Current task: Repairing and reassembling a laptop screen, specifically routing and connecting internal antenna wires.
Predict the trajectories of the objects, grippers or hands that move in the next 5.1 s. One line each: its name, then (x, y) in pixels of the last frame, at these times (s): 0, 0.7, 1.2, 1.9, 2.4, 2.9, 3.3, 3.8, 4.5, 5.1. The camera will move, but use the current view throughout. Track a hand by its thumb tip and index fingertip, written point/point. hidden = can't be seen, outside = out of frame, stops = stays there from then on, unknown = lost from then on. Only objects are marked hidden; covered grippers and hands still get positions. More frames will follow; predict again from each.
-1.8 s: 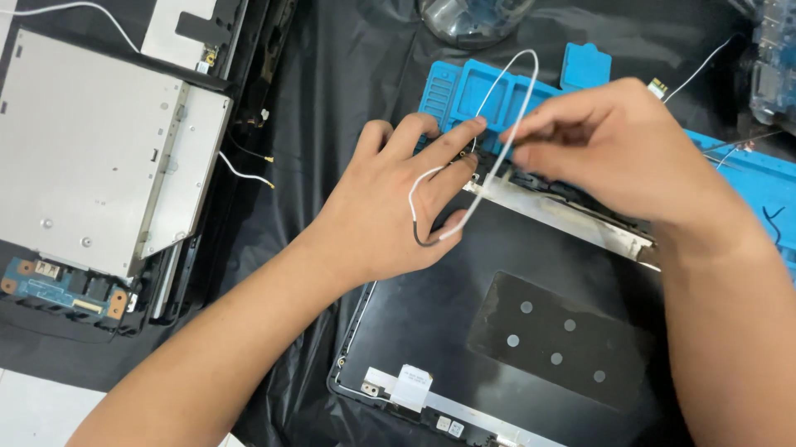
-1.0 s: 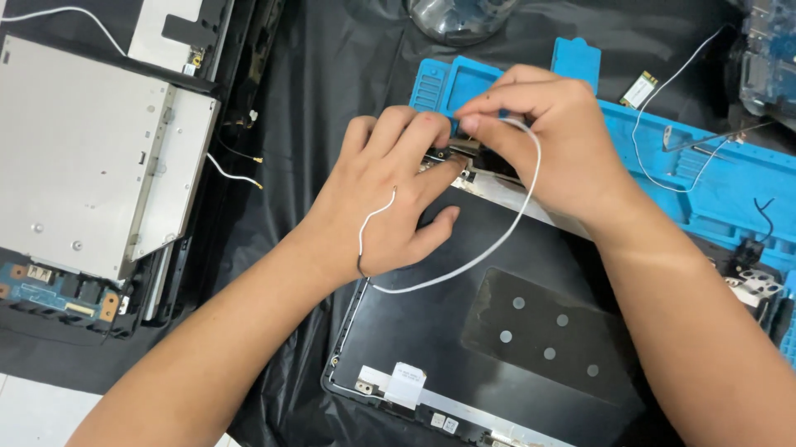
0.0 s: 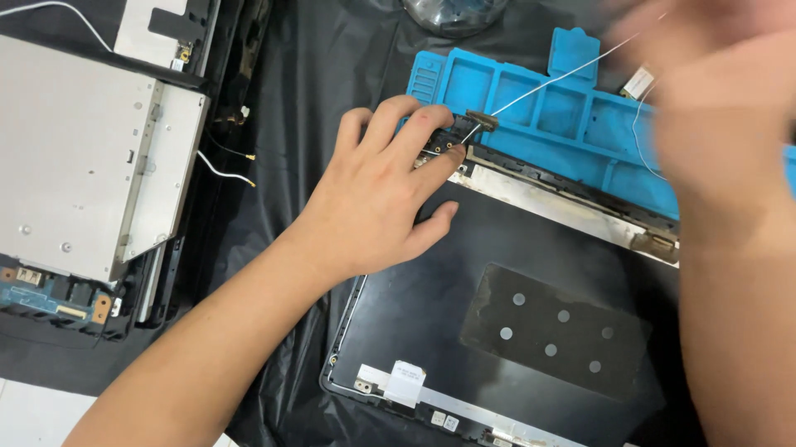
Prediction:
white antenna wire: (609, 51) (549, 127) (505, 126) (541, 135) (541, 127) (534, 126) (530, 142) (530, 135) (523, 160) (537, 157)
left hand: (449, 210)/(454, 154) (452, 215)/(458, 158) (453, 216)/(460, 158) (451, 218)/(453, 162) (452, 215)/(464, 156) (453, 215)/(466, 165) (462, 224)/(465, 168) (463, 225)/(471, 164) (470, 224)/(478, 151) (469, 228)/(480, 160)
right hand: (721, 15)/(712, 13) (512, 174)/(516, 141) (498, 176)/(512, 156) (498, 169)/(511, 151) (496, 160)/(505, 144) (499, 165)/(500, 136) (509, 156)/(504, 140) (499, 161)/(501, 126) (520, 167)/(509, 158) (535, 167)/(520, 158)

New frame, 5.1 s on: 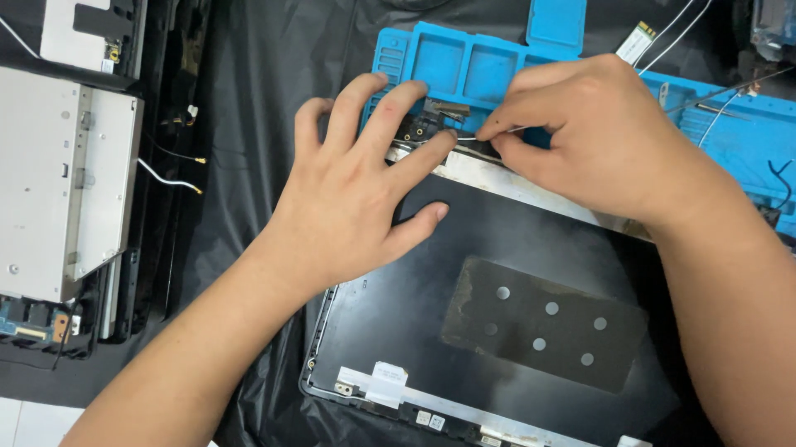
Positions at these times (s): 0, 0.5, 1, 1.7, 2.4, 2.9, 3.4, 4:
white antenna wire: (505, 132) (513, 140) (514, 143) (496, 153) (546, 142) (550, 141) (558, 142) (568, 151)
left hand: (437, 214)/(442, 140) (440, 213)/(451, 145) (440, 217)/(461, 150) (436, 219)/(466, 151) (433, 222)/(453, 168) (472, 227)/(473, 152) (475, 226)/(487, 152) (475, 230)/(494, 165)
right hand: (504, 143)/(487, 134) (510, 157)/(493, 148) (523, 158)/(505, 147) (531, 161)/(514, 153) (537, 162)/(522, 156) (535, 160)/(524, 155) (542, 160)/(529, 156) (556, 175)/(534, 167)

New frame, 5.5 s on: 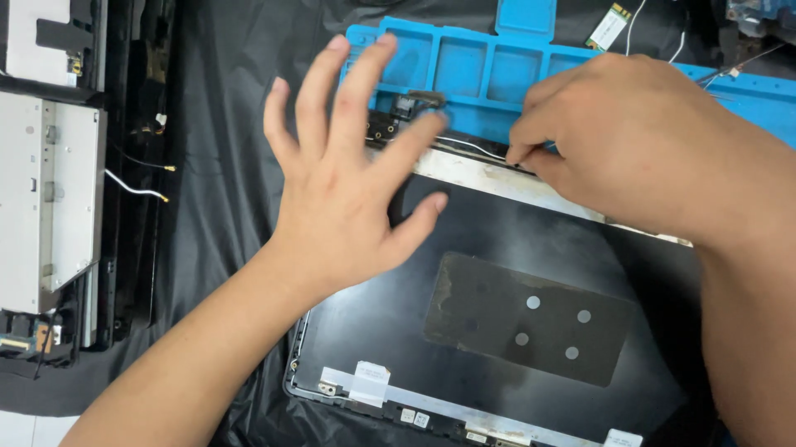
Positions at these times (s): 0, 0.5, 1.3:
white antenna wire: (498, 156) (506, 163) (515, 163)
left hand: (440, 200)/(434, 123) (467, 238)/(478, 151) (467, 237)/(481, 162)
right hand: (540, 165)/(528, 163) (549, 168)/(540, 163) (569, 171)/(538, 165)

